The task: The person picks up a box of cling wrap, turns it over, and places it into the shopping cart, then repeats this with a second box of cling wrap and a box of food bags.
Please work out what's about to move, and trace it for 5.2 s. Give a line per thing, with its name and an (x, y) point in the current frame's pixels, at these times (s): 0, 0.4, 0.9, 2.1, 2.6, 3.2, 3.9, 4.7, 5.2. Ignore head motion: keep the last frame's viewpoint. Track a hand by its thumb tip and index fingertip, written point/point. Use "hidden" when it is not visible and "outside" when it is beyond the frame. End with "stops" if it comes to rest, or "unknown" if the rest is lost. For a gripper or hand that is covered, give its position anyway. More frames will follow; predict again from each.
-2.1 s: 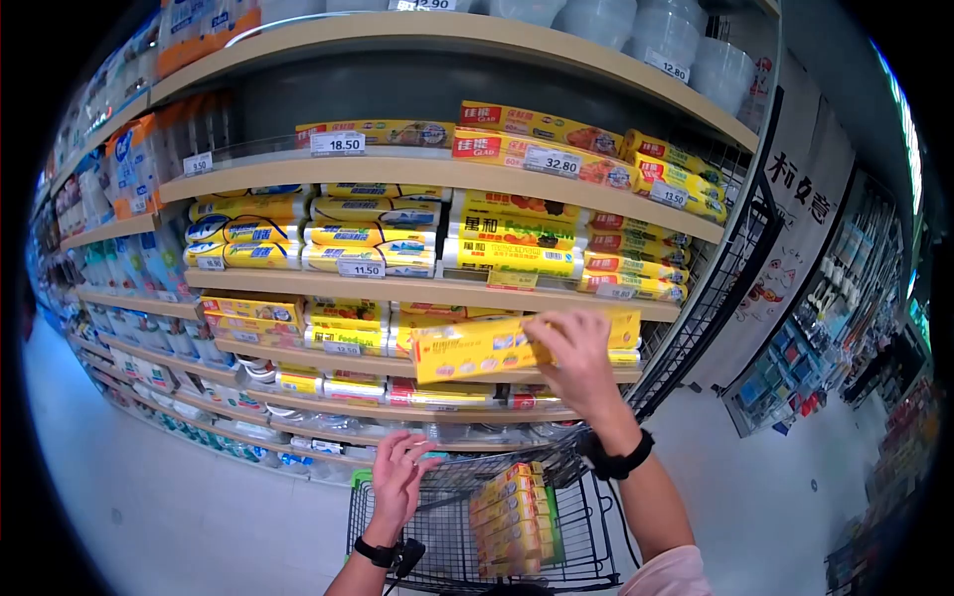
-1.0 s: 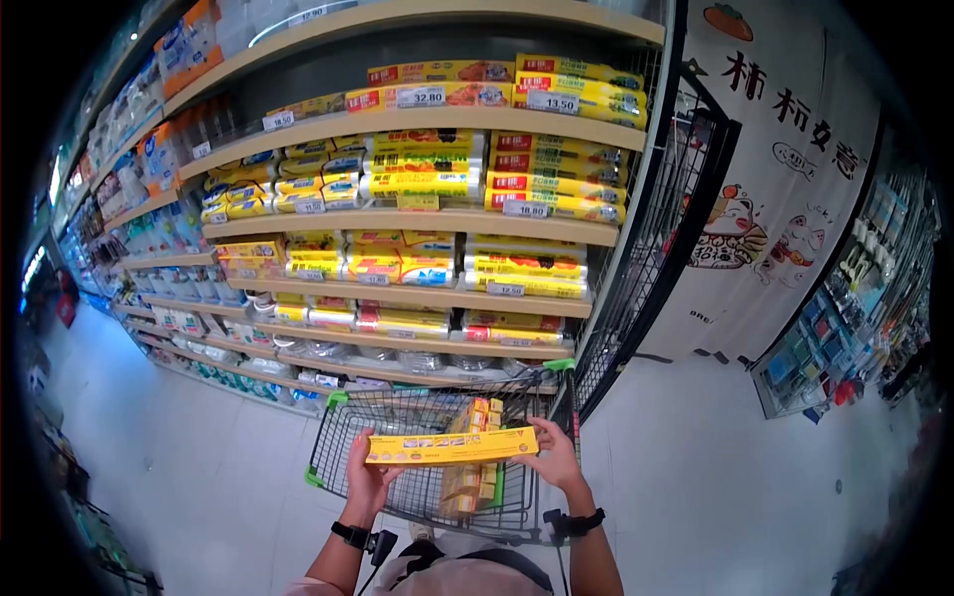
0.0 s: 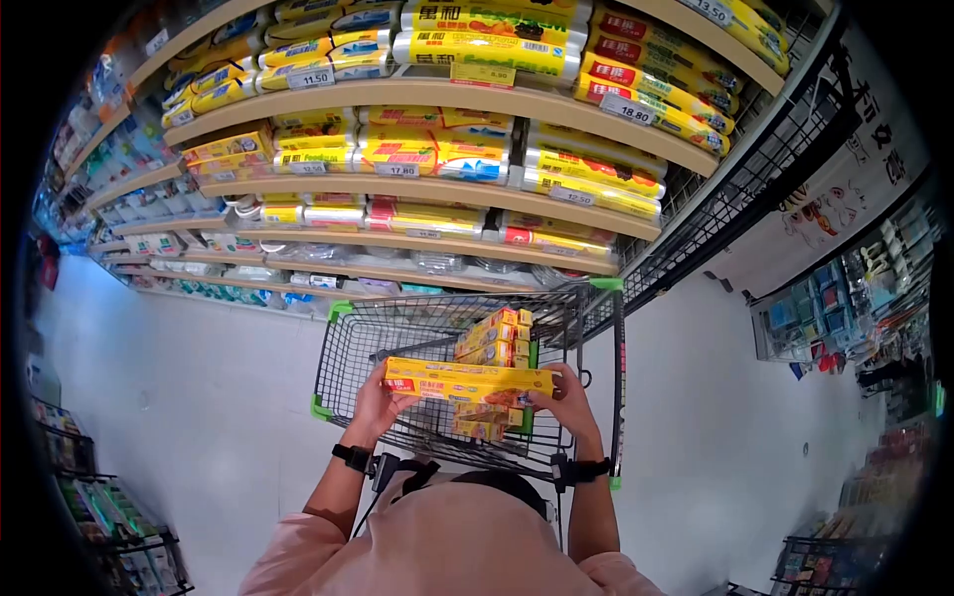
yellow Glad cling wrap box: (470, 381) (452, 356) (471, 330) (481, 339) (481, 339) (481, 339) (481, 339) hidden hidden
yellow Glad cling wrap box: outside outside outside outside outside outside outside outside (534, 357)
left hand: (383, 364)/(402, 364) (368, 357)/(374, 352) (348, 361)/(358, 359) (369, 324)/(373, 326) (360, 315)/(364, 318) (339, 293)/(342, 295) (332, 287)/(337, 289) (316, 278)/(339, 267) (429, 375)/(425, 351)
right hand: (531, 393)/(543, 372) (488, 346)/(500, 346) (474, 327)/(479, 326) (510, 279)/(512, 275) outside outside outside (469, 3)/outside (522, 378)/(488, 352)

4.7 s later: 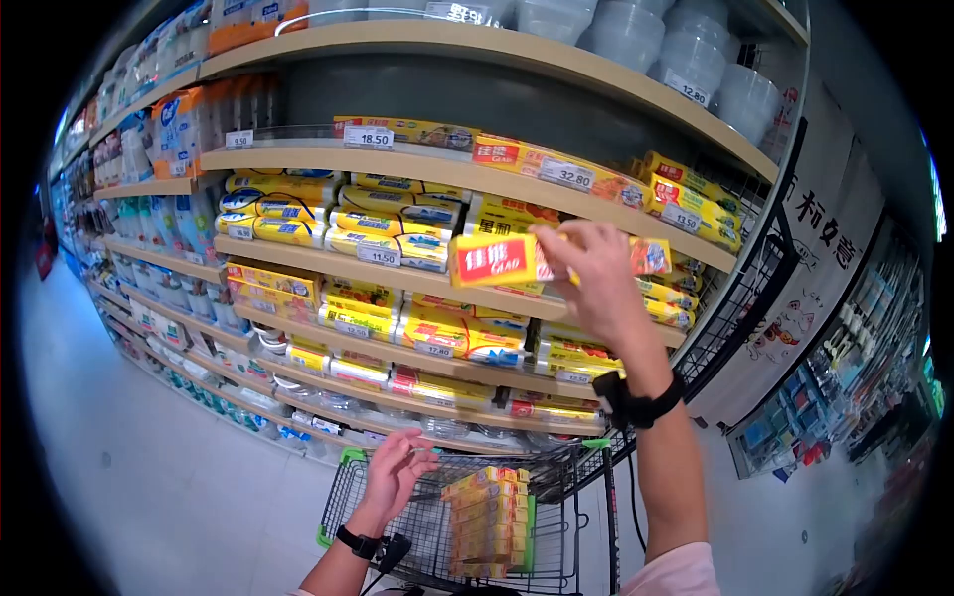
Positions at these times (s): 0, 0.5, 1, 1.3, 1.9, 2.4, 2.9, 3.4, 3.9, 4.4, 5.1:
yellow Glad cling wrap box: (560, 258) (555, 498) (545, 533) (535, 536) (493, 507) (432, 490) (387, 497) (462, 502) (477, 490) stops
left hand: (402, 438)/(418, 431) (487, 514)/(480, 498) (480, 545)/(477, 537) (468, 544)/(470, 541) (457, 530)/(431, 491) (402, 516)/(374, 466) (311, 483)/(317, 478) (316, 518)/(316, 515) (325, 531)/(321, 529) (325, 518)/(326, 517) (316, 475)/(324, 488)
right hand: (558, 273)/(541, 235) (554, 513)/(533, 496) (604, 539)/(619, 500) (589, 540)/(599, 509) (561, 497)/(557, 487) (501, 477)/(487, 470) (452, 498)/(449, 495) (475, 499)/(493, 505) (480, 483)/(494, 481) (485, 489)/(492, 482) (557, 320)/(559, 319)

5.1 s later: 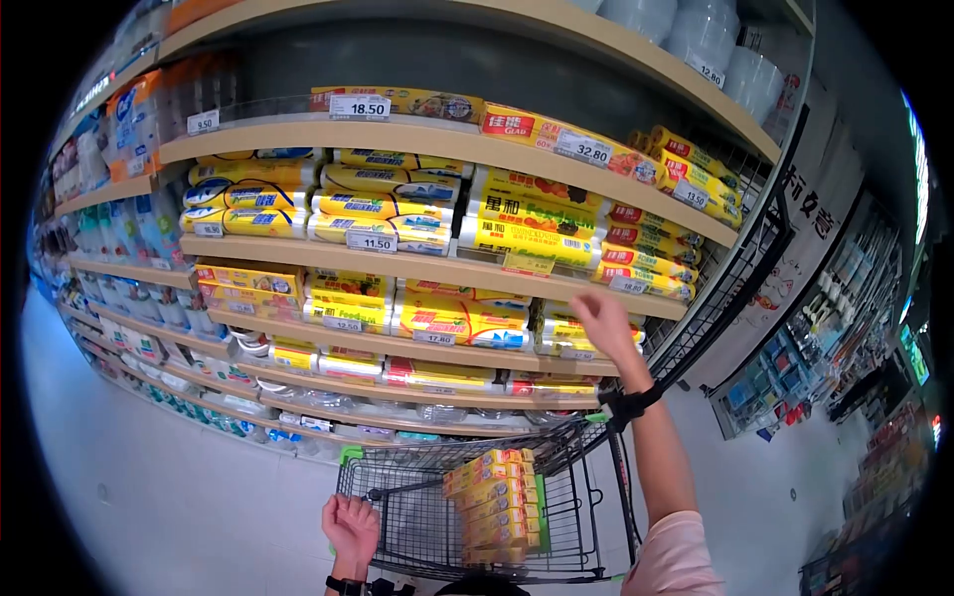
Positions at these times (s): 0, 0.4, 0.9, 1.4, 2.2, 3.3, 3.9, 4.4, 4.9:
yellow Glad cling wrap box: hidden hidden hidden (533, 121) (506, 63) (369, 490) (508, 514) (552, 513) (586, 509)
left hand: (331, 495)/(342, 509) (347, 489)/(359, 499) (351, 483)/(362, 493) (337, 482)/(348, 490) (324, 484)/(338, 491) (332, 495)/(303, 466) (420, 520)/(417, 512) (453, 532)/(461, 515) (538, 510)/(552, 496)
right hand: (575, 303)/(576, 301) (588, 121)/(589, 123) (498, 99)/(494, 100) (480, 101)/(486, 103) (465, 37)/(460, 12) (415, 504)/(426, 451) (579, 501)/(578, 480) (611, 496)/(607, 490) (623, 493)/(614, 483)

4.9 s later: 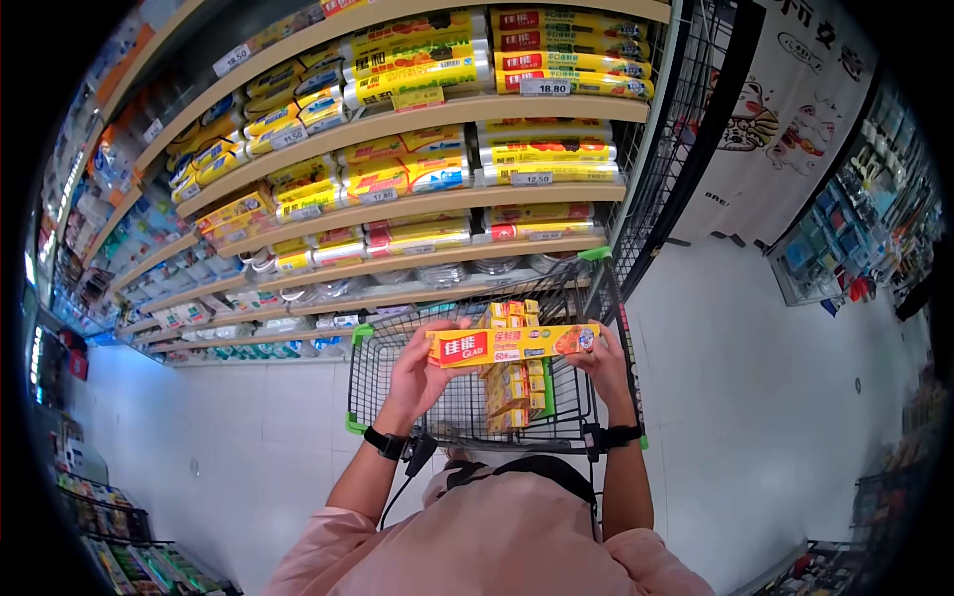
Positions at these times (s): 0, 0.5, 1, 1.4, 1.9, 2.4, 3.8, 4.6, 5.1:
yellow Glad cling wrap box: (514, 344) (508, 343) (506, 358) (492, 380) (492, 369) (492, 353) stops
left hand: (426, 335)/(448, 321) (426, 326)/(443, 312) (422, 342)/(432, 334) (418, 381)/(426, 388) (382, 367)/(392, 370) (360, 366)/(371, 371) (404, 353)/(400, 380) (311, 338)/(313, 341) (295, 320)/(297, 323)
right hand: (597, 335)/(590, 324) (596, 343)/(587, 339) (584, 355)/(582, 345) (544, 357)/(549, 353) (499, 355)/(519, 350) (482, 347)/(500, 341) (539, 354)/(544, 357) (449, 25)/(452, 14) outside

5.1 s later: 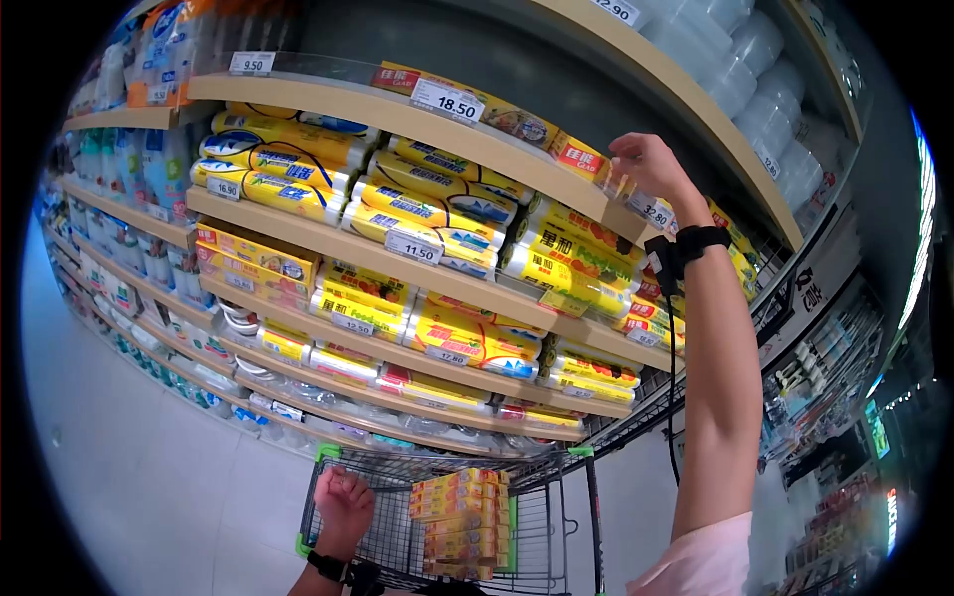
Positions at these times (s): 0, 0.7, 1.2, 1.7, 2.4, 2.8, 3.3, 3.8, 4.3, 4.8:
yellow Glad cling wrap box: (626, 191) (624, 180) (611, 130) (575, 236) (492, 377) (505, 428) (530, 468) (521, 536) (534, 562) (504, 575)
left hand: (329, 465)/(337, 474) (313, 449)/(321, 456) (353, 410)/(363, 418) (397, 318)/(412, 259) (391, 426)/(374, 371) (429, 500)/(433, 444) (458, 524)/(462, 482) (451, 575)/(468, 549) (490, 584)/(505, 570) (456, 587)/(461, 580)
right hand: (615, 160)/(614, 149) (599, 168)/(595, 144) (586, 127)/(578, 78) (521, 258)/(493, 207) (605, 363)/(609, 348) (597, 396)/(586, 390) (627, 458)/(620, 444) (621, 529)/(611, 511) (621, 547)/(606, 538) (579, 560)/(569, 555)

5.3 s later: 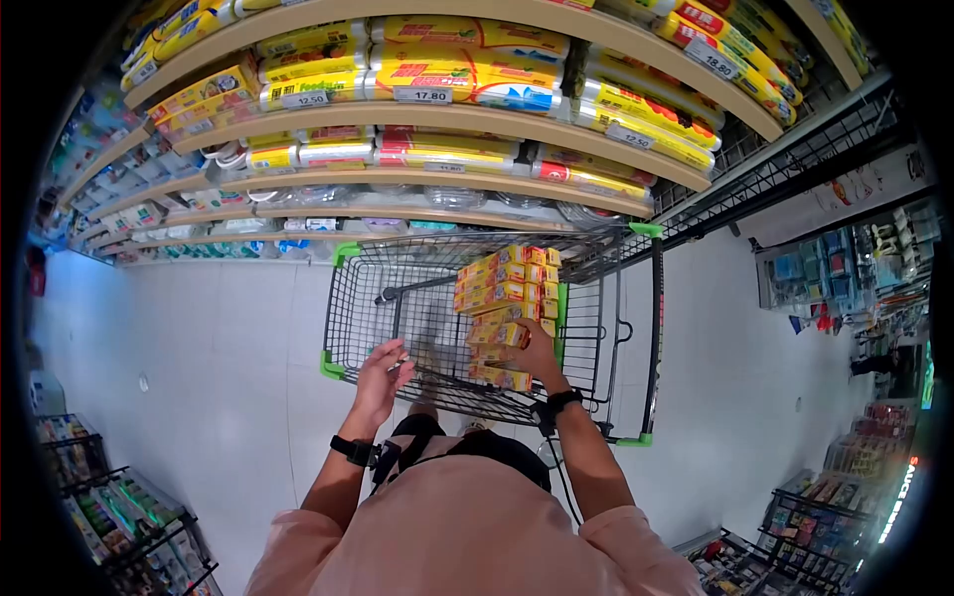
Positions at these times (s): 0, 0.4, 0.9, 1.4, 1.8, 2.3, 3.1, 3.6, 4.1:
left hand: (395, 353)/(401, 343) (370, 327)/(376, 318) (367, 302)/(373, 296) (371, 298)/(376, 296) (406, 306)/(411, 307) (466, 339)/(481, 351) (382, 269)/(396, 285) (327, 228)/(335, 240) (313, 210)/(321, 219)
right hand: (507, 348)/(517, 319) (507, 333)/(508, 306) (508, 319)/(512, 308) (506, 326)/(509, 309) (522, 334)/(530, 319) (597, 298)/(595, 290) unknown

